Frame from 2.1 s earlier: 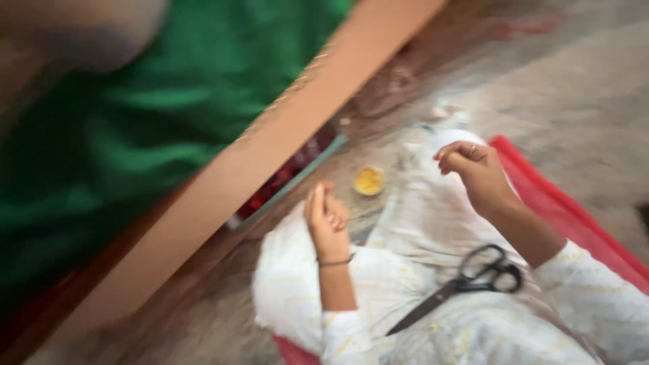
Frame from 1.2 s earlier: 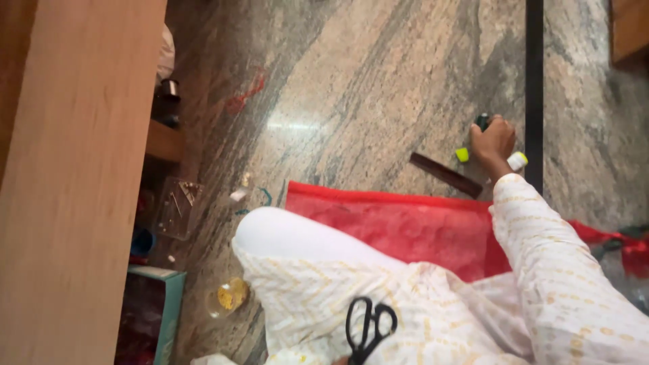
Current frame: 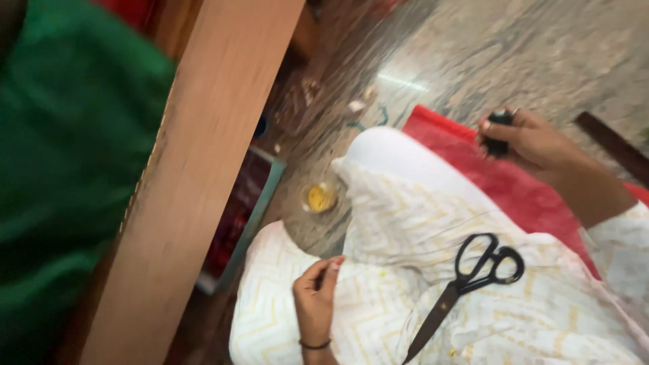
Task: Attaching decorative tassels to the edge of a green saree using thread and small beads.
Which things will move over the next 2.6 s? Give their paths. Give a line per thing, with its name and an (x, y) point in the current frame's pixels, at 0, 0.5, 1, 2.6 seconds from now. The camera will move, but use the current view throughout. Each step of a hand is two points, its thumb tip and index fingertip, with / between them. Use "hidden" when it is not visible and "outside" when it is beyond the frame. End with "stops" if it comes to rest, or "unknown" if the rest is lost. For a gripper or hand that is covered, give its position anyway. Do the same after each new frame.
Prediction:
dark green thread spool: (498, 134) (536, 99) hidden hidden
thin green thread strand: hidden hidden (292, 303) (248, 326)
left hand: (335, 264)/(340, 259) (241, 344)/(241, 337) (247, 328)/(251, 323) (228, 355)/(221, 350)
right hand: (486, 125)/(484, 129) (517, 106)/(534, 95) (351, 202)/(342, 196) (335, 224)/(315, 214)

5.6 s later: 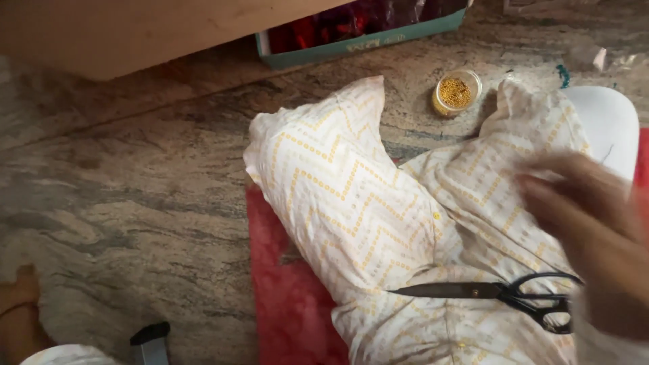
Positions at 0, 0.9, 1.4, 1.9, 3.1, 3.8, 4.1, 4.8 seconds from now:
dark green thread spool: hidden hidden outside hidden hidden hidden outside (563, 138)
thin green thread strand: hidden (451, 190) hidden hidden (384, 171) (352, 170) (331, 169) (314, 180)
right hand: (527, 213)/(527, 189) (461, 180)/(435, 145) (551, 198)/(533, 189) outside unknown

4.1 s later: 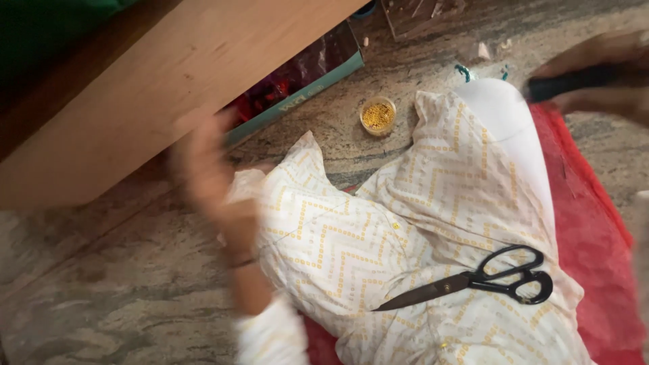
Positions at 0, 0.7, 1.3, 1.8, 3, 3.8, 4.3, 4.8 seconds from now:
dark green thread spool: (570, 83) (448, 153) (515, 124) (606, 99) (614, 130) (497, 136) (484, 154) (469, 172)
thin green thread strand: (289, 233) (277, 249) (282, 240) (285, 234) (285, 234) (293, 236) (295, 228) (295, 225)
left hand: (250, 176)/(211, 127) (365, 199)/(353, 151) (272, 189)/(283, 185) (194, 238)/(178, 224) (189, 244)/(157, 240) (419, 168)/(426, 170) (158, 239)/(160, 238) (416, 165)/(416, 118)
right hand: (542, 118)/(523, 86) (435, 177)/(419, 155) (507, 138)/(497, 123) (595, 92)/(605, 89) (641, 113)/(630, 95) (508, 135)/(496, 124) unknown

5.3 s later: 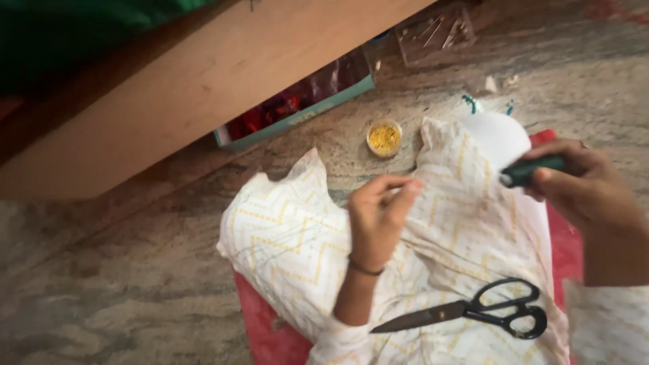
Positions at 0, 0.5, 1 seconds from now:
dark green thread spool: (532, 170) (634, 243) hidden
thin green thread strand: (282, 247) (276, 232) (272, 244)
left hand: (415, 186)/(416, 187) (384, 189)/(382, 183) (383, 191)/(381, 187)
right hand: (545, 174)/(537, 161) (557, 193)/(562, 185) (414, 195)/(404, 201)

